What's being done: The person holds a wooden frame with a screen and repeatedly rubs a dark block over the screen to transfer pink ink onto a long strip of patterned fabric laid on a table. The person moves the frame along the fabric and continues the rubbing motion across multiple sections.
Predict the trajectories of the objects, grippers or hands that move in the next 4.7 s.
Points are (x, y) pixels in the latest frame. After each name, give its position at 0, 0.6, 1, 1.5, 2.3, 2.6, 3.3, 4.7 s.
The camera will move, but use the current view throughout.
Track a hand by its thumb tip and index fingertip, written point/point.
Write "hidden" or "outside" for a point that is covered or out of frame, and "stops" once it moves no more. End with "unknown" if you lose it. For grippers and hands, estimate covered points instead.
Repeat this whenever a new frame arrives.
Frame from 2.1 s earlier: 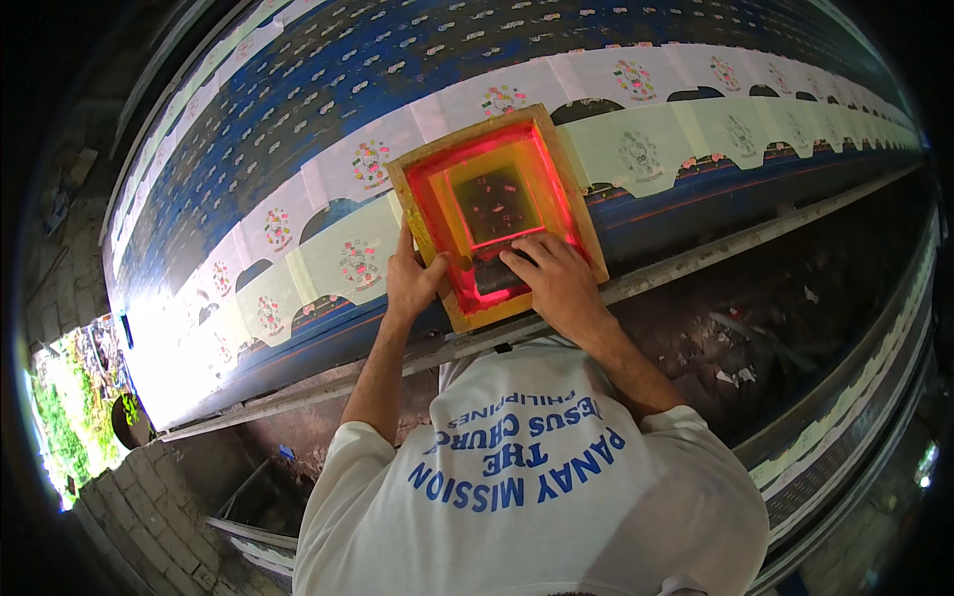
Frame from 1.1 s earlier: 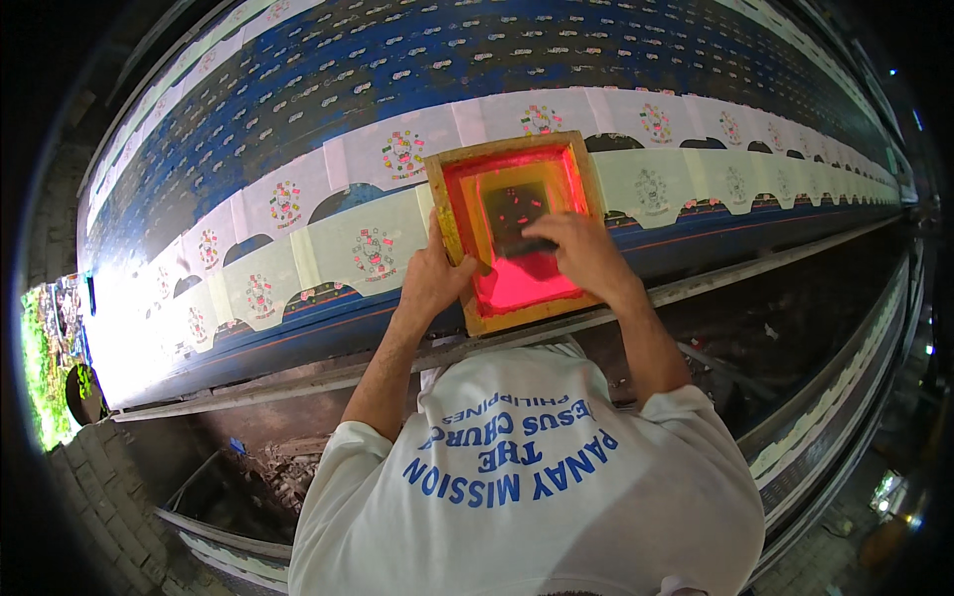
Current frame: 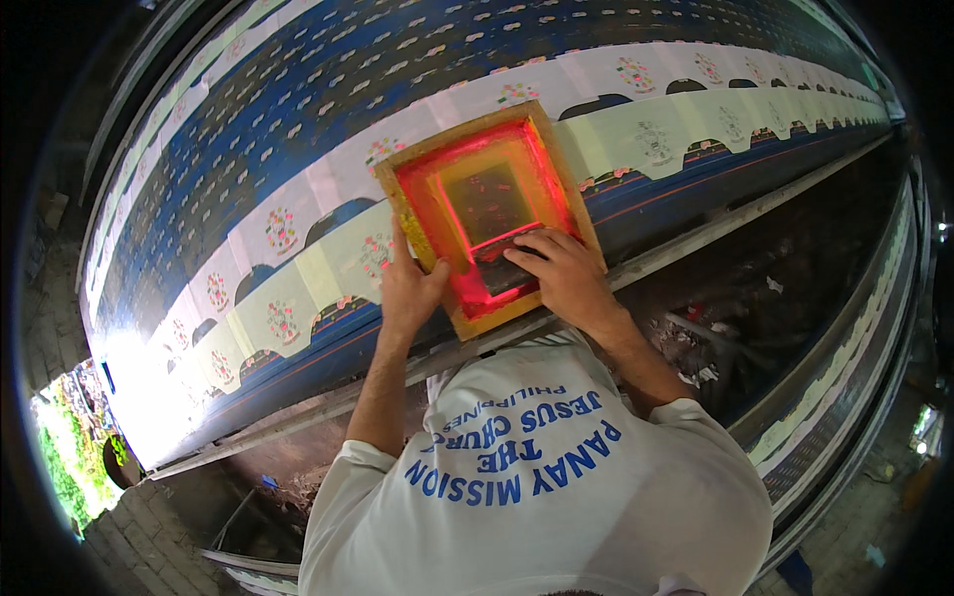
wooden screen printing frame: (490, 218) (519, 205) (514, 203) (529, 204) (533, 204) (575, 180) (634, 162) (645, 162)
dark squeegee block: (508, 264) (541, 251) (526, 208) (543, 239) (549, 247) (593, 226) (666, 199) (658, 174)
left hand: (442, 263)/(388, 213) (469, 244)/(428, 198) (472, 242)/(431, 195) (485, 240)/(433, 196) (485, 240)/(434, 198) (525, 217)/(471, 166) (601, 185)/(561, 141) (612, 183)/(559, 144)
right hand: (539, 273)/(511, 253) (562, 258)/(543, 239) (551, 204)/(527, 193) (572, 239)/(544, 224) (581, 256)/(552, 234) (622, 234)/(597, 210) (683, 209)/(669, 188) (679, 180)/(660, 161)

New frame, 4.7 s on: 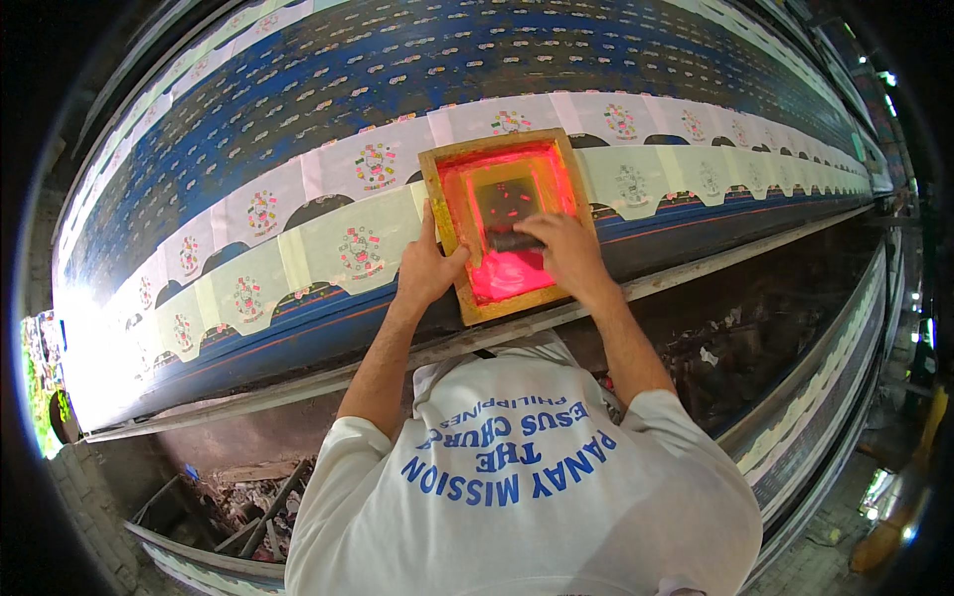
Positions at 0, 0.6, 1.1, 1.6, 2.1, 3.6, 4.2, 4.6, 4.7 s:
wooden screen printing frame: (510, 225) (575, 203) (613, 201) (612, 199) (618, 201) (700, 193) (687, 189) (694, 191) (696, 191)
dark squeegee block: (516, 240) (584, 245) (633, 237) (614, 160) (635, 227) (712, 224) (696, 160) (710, 208) (704, 176)
left hand: (464, 247)/(421, 202) (520, 229)/(477, 174) (578, 219)/(544, 168) (578, 217)/(546, 167) (583, 218)/(543, 170) (668, 208)/(641, 161) (668, 203)/(642, 159) stops
right hand: (542, 247)/(520, 226) (606, 257)/(590, 232) (650, 250)/(637, 226) (632, 172)/(615, 160) (652, 228)/(637, 212) (723, 234)/(714, 216) (708, 170)/(697, 154) (721, 211)/(712, 198) (712, 188)/(703, 174)

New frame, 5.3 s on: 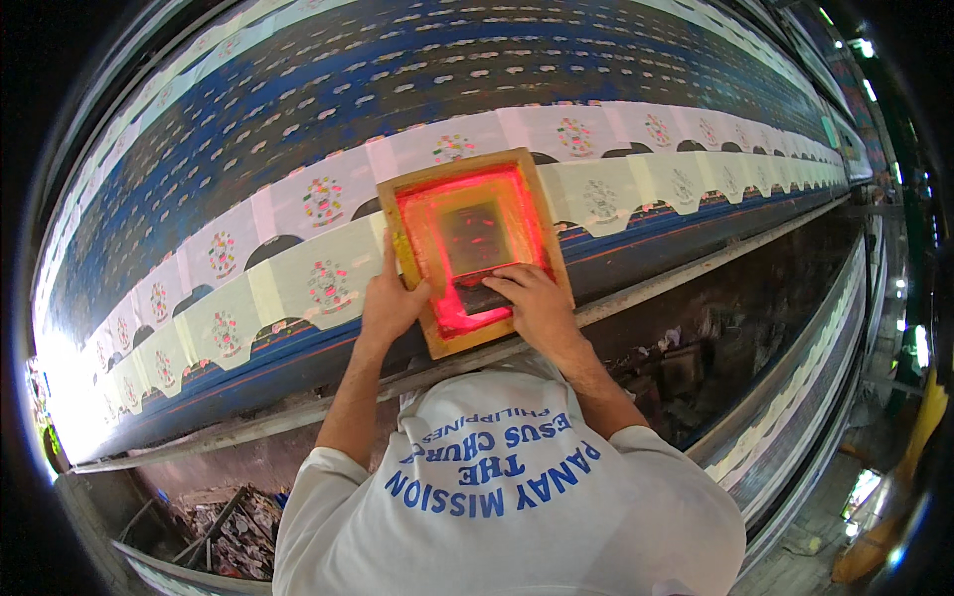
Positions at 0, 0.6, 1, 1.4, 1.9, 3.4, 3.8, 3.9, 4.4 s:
wooden screen printing frame: (475, 250) (590, 215) (576, 215) (575, 214) (589, 217) (670, 198) (656, 200) (659, 200) (669, 199)
dark squeegee block: (486, 292) (603, 254) (603, 255) (582, 175) (604, 242) (685, 228) (685, 216) (676, 187) (683, 231)
left hand: (425, 281)/(379, 231) (545, 241)/(504, 187) (540, 239)/(503, 188) (542, 239)/(508, 188) (552, 238)/(509, 189) (636, 215)/(609, 170) (635, 216)/(608, 173) (639, 215)/(611, 172) (650, 204)/(612, 173)
right hand: (515, 305)/(489, 279) (620, 266)/(606, 244) (619, 265)/(605, 246) (599, 186)/(585, 170) (623, 240)/(607, 225) (694, 238)/(686, 219) (693, 226)/(685, 209) (683, 198)/(676, 179) (694, 233)/(681, 223)

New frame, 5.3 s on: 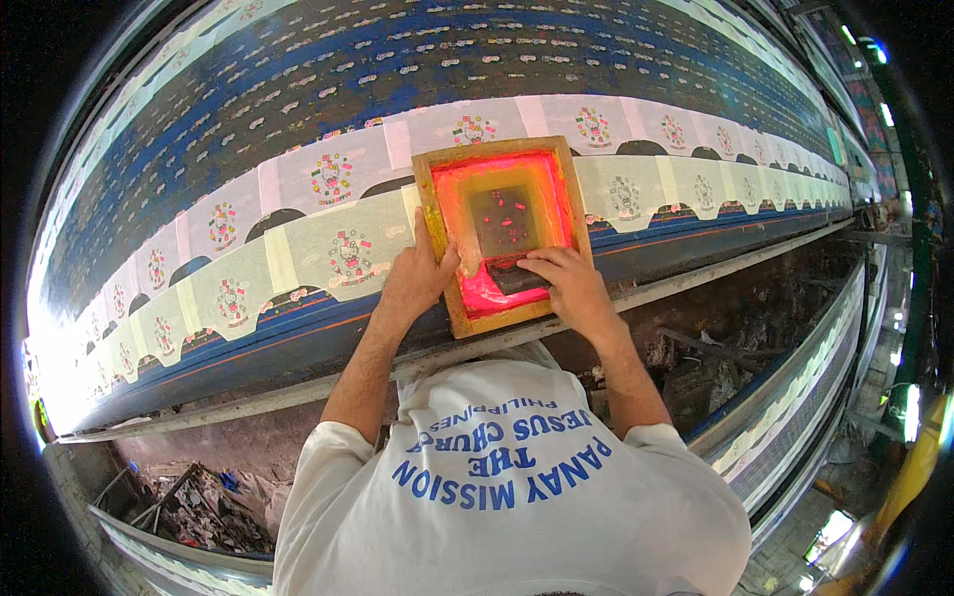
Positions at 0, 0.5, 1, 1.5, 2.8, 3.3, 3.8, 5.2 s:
wooden screen printing frame: (504, 234) (498, 232) (535, 219) (612, 209) (614, 208) (613, 211) (659, 201) (688, 201)
dark squeegee block: (517, 276) (501, 214) (547, 262) (623, 248) (625, 202) (628, 233) (670, 231) (701, 229)
left hand: (454, 250)/(420, 215) (453, 245)/(415, 208) (481, 245)/(437, 188) (566, 228)/(531, 178) (577, 222)/(532, 175) (576, 223)/(535, 176) (617, 217)/(586, 163) (666, 209)/(640, 166)
right hand: (555, 280)/(523, 258) (527, 218)/(505, 201) (574, 273)/(553, 249) (638, 264)/(628, 239) (638, 215)/(624, 196) (648, 240)/(630, 220) (685, 243)/(673, 221) (711, 230)/(703, 216)

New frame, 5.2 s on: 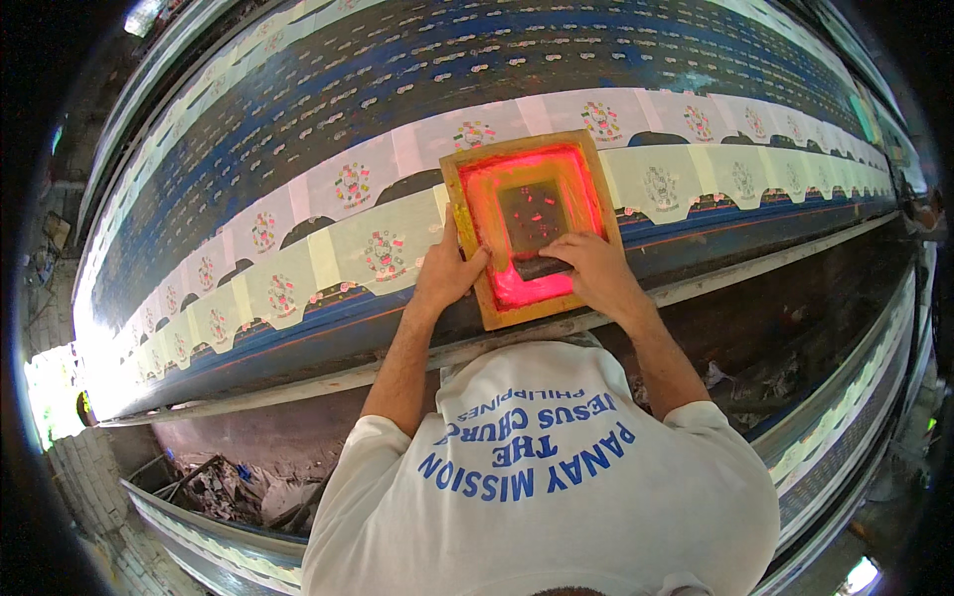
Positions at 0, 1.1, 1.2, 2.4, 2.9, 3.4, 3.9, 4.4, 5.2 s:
wooden screen printing frame: (532, 226) (584, 210) (615, 203) (643, 203) (649, 204) (659, 203) (731, 190) (718, 193) (725, 191)
dark squeegee block: (543, 265) (598, 247) (629, 241) (653, 202) (647, 162) (669, 239) (741, 224) (745, 228) (745, 215)
left hand: (485, 247)/(444, 200) (534, 239)/(487, 182) (566, 231)/(520, 173) (609, 222)/(575, 169) (618, 226)/(575, 172) (612, 224)/(572, 171) (696, 207)/(664, 157) (694, 204)/(674, 156) (705, 206)/(670, 161)
right hand: (566, 263)/(545, 245) (624, 265)/(605, 237) (652, 257)/(638, 230) (672, 209)/(655, 191) (663, 174)/(650, 152) (688, 254)/(672, 228) (752, 240)/(745, 216) (755, 239)/(747, 217) (755, 218)/(744, 203)

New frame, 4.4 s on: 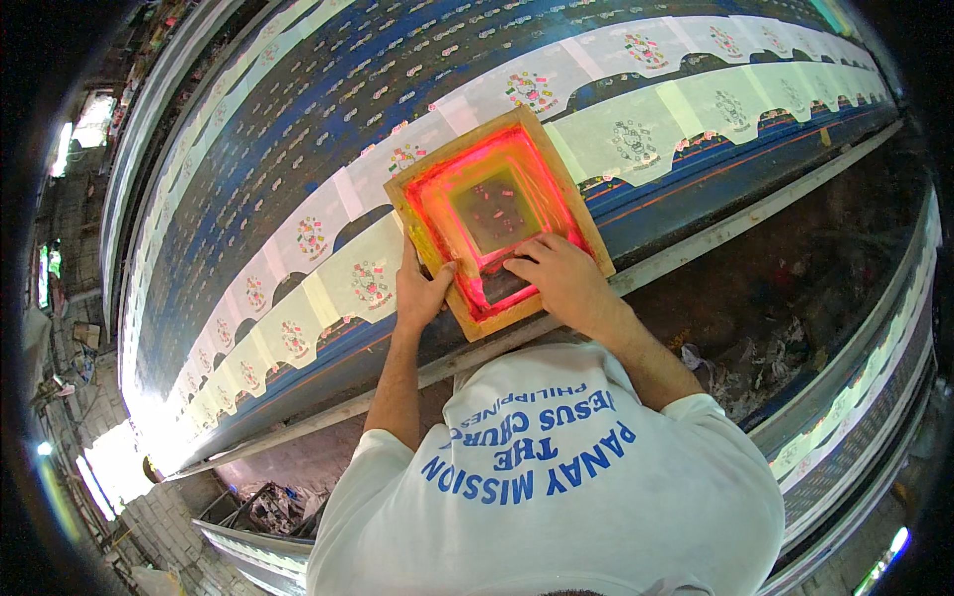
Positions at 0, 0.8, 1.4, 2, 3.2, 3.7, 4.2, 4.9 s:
wooden screen printing frame: (498, 222) (502, 219) (507, 224) (617, 168) (627, 163) (626, 161) (639, 161) (719, 135)
dark squeegee block: (510, 276) (515, 254) (519, 258) (630, 208) (643, 190) (612, 125) (651, 192) (745, 160)
left hand: (450, 260)/(408, 216) (464, 257)/(414, 218) (466, 257)/(416, 216) (567, 206)/(508, 159) (586, 195)/(536, 150) (589, 190)/(533, 149) (594, 193)/(534, 153) (693, 157)/(645, 108)
right hand: (542, 280)/(510, 259) (537, 250)/(510, 237) (550, 267)/(517, 245) (658, 222)/(633, 196) (665, 201)/(644, 182) (628, 129)/(612, 113) (675, 203)/(651, 179) (760, 175)/(747, 151)

